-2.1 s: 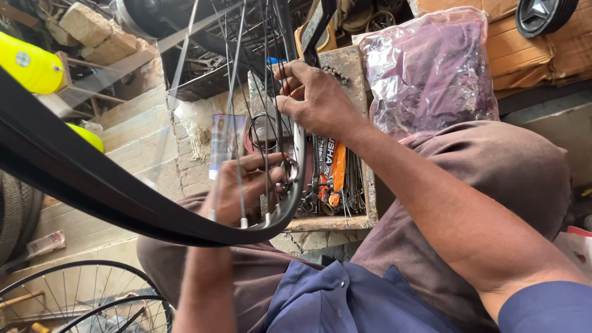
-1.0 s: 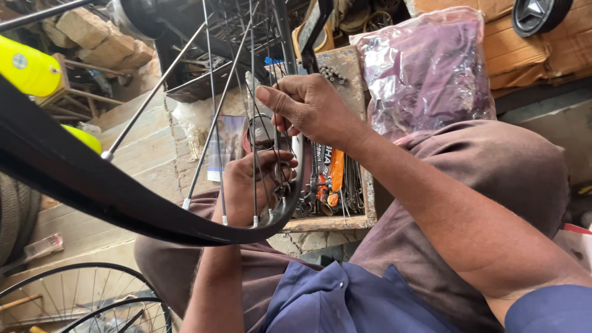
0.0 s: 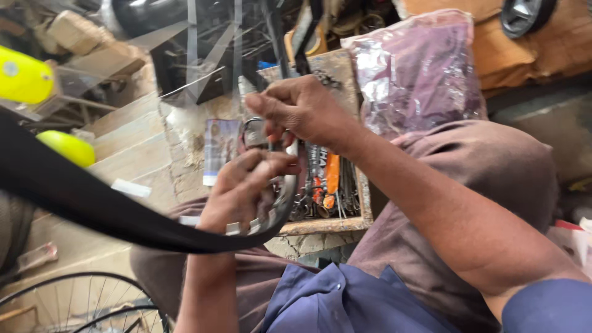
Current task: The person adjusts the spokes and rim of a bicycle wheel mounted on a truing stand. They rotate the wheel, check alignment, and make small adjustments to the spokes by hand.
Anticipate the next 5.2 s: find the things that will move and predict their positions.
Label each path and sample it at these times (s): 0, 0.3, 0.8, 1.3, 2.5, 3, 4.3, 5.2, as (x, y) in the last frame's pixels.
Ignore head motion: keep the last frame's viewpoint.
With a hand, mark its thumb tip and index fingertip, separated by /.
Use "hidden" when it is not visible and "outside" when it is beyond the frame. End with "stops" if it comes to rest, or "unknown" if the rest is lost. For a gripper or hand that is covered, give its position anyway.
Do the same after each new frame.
black spoked bicycle wheel: (202, 120) (190, 123) (205, 123) (209, 123) (209, 126) (169, 87) (224, 87) (232, 95)
round silver spoke wrench: (266, 199) (243, 207) (267, 188) (282, 177) (285, 175) (246, 201) hidden hidden
left hand: (270, 168)/(282, 159) (238, 200)/(267, 153) (259, 162)/(261, 145) (273, 177)/(277, 162) (290, 176)/(287, 156) (226, 185)/(261, 156) (223, 172)/(233, 199) (273, 208)/(264, 192)
right hand: (253, 93)/(260, 117) (258, 90)/(245, 114) (259, 109)/(267, 120) (267, 91)/(275, 105) (256, 139)/(280, 118) (272, 86)/(272, 114) (312, 146)/(322, 140) (298, 145)/(312, 141)

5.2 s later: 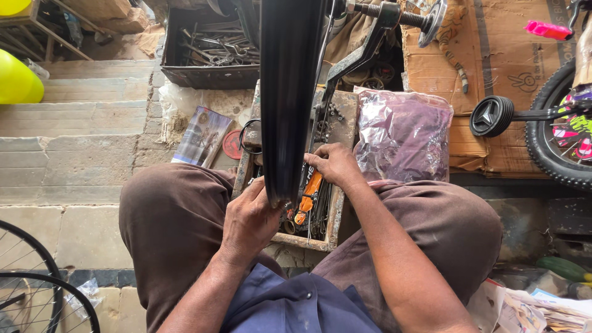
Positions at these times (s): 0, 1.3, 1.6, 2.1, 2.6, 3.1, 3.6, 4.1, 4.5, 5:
black spoked bicycle wheel: (291, 93) (294, 92) (290, 89) (298, 61) (302, 47) (308, 29) (306, 38) (300, 69) (309, 56) (306, 48)
left hand: (285, 199)/(285, 181) (290, 188)/(278, 179) (292, 188)/(283, 178) (293, 168)/(292, 156) (290, 171)/(288, 156) (285, 123)/(283, 108) (281, 116)/(279, 99) (287, 130)/(285, 115) (295, 102)/(295, 88) (293, 113)/(285, 82)
right hand: (305, 157)/(314, 159) (307, 159)/(315, 158) (307, 155)/(302, 143) (294, 166)/(291, 154) (293, 158)/(287, 154) (296, 167)/(288, 166) (293, 178)/(284, 173) (308, 147)/(304, 136) (292, 164)/(292, 153) (297, 152)/(296, 148)

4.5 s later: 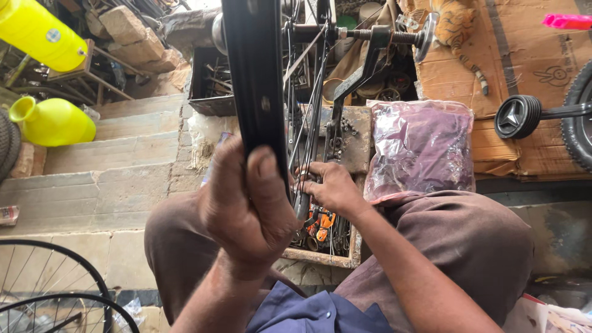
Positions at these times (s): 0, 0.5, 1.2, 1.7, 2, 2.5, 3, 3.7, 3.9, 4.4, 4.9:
black spoked bicycle wheel: (271, 97) (269, 90) (266, 100) (268, 101) (272, 111) (280, 118) (275, 122) (270, 120) (269, 119) (275, 123) (272, 107)
round silver spoke wrench: (302, 177) hidden hidden hidden hidden (329, 155) (320, 166) (308, 181) (299, 195) (313, 174) (305, 186)
left hand: (261, 140)/(264, 126) (263, 149)/(254, 121) (262, 146)/(252, 115) (247, 113)/(256, 96) (266, 148)/(260, 120) (266, 165)/(264, 138) (282, 197)/(279, 171) (288, 211)/(289, 183) (262, 172)/(271, 150) (272, 205)/(241, 161) (267, 176)/(259, 136)
right hand: (299, 184)/(300, 174) (304, 173)/(304, 168) (301, 174)/(300, 167) (302, 185)/(292, 177) (299, 182)/(308, 171) (317, 160)/(314, 155) (298, 189)/(295, 185) (297, 184)/(305, 176) (296, 200)/(286, 190) (320, 166)/(302, 166) (293, 194)/(296, 180)

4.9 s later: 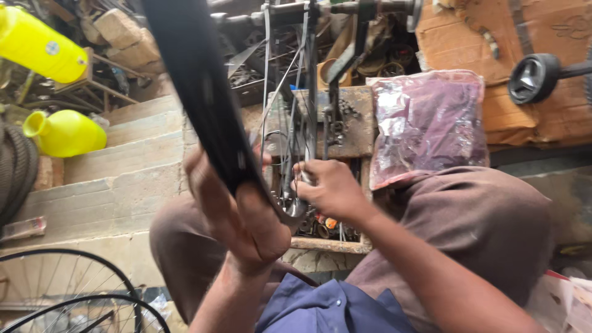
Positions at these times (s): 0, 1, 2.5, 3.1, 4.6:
black spoked bicycle wheel: (239, 102) (241, 83) (238, 105) (245, 98) (230, 98)
left hand: (240, 180)/(230, 136) (235, 137)/(228, 103) (249, 171)/(255, 150) (275, 196)/(271, 171) (224, 120)/(241, 102)
right hand: (291, 187)/(294, 171) (298, 175)/(288, 177) (305, 152)/(293, 155) (305, 152)/(301, 154) (302, 163)/(297, 156)

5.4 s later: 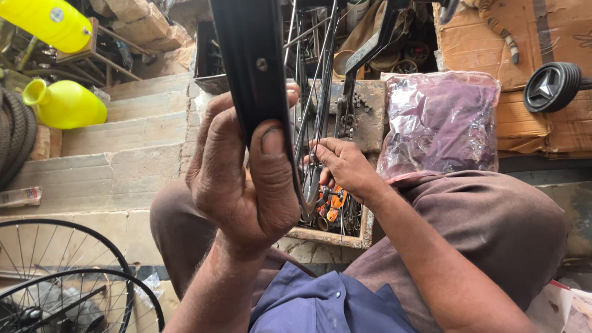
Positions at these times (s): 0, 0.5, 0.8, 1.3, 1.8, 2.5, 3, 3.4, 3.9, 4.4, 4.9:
black spoked bicycle wheel: (273, 93) (269, 80) (273, 71) (268, 96) (275, 93) (292, 81) (279, 93) (280, 85) (262, 55) (272, 74) (274, 89)
round silver spoke wrench: (313, 157) (312, 159) (309, 178) (309, 179) (320, 145) (309, 179) (318, 160) (309, 176) (317, 169) hidden hidden
left hand: (269, 124)/(280, 105) (259, 96)/(229, 51) (344, 181)/(235, 118) (335, 198)/(287, 158) (336, 229)/(266, 168) (329, 155)/(238, 65) (324, 137)/(242, 64) (257, 12)/outside (324, 45)/outside (228, 151)/(274, 103) (305, 201)/(296, 183)
right hand: (316, 147)/(307, 149) (307, 165)/(306, 163) (313, 174)/(301, 169) (308, 177)/(299, 169) (325, 142)/(322, 131) (319, 177)/(307, 166) (318, 164)/(319, 152) (309, 173)/(298, 168) (314, 170)/(308, 160) (352, 118)/(354, 111) (349, 132)/(359, 121)

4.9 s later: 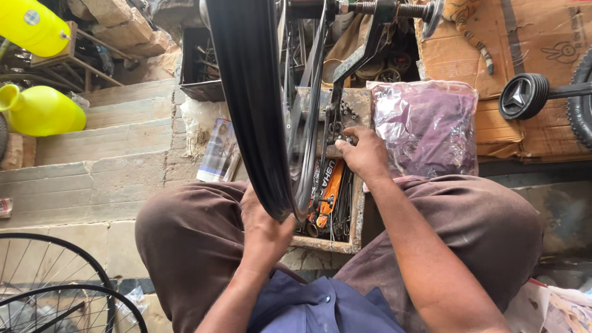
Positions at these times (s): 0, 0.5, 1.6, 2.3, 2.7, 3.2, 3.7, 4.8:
black spoked bicycle wheel: (266, 102) (257, 105) (250, 107) (253, 108) (262, 118) (255, 111) (234, 101) (246, 107)
round silver spoke wrench: hidden hidden hidden hidden hidden hidden (304, 157) (291, 198)
left hand: (298, 212)/(289, 194) (309, 231)/(290, 186) (299, 207)/(295, 187) (296, 207)/(296, 191) (264, 233)/(246, 204) (256, 154)/(262, 129) (291, 139)/(305, 133) (281, 198)/(311, 181)
right hand: (338, 142)/(348, 131) (320, 158)/(331, 162) (315, 161)/(327, 162) (316, 163)/(327, 165) (315, 163)/(327, 164) (322, 164)/(328, 160) (309, 158)/(308, 145) (300, 150)/(300, 159)

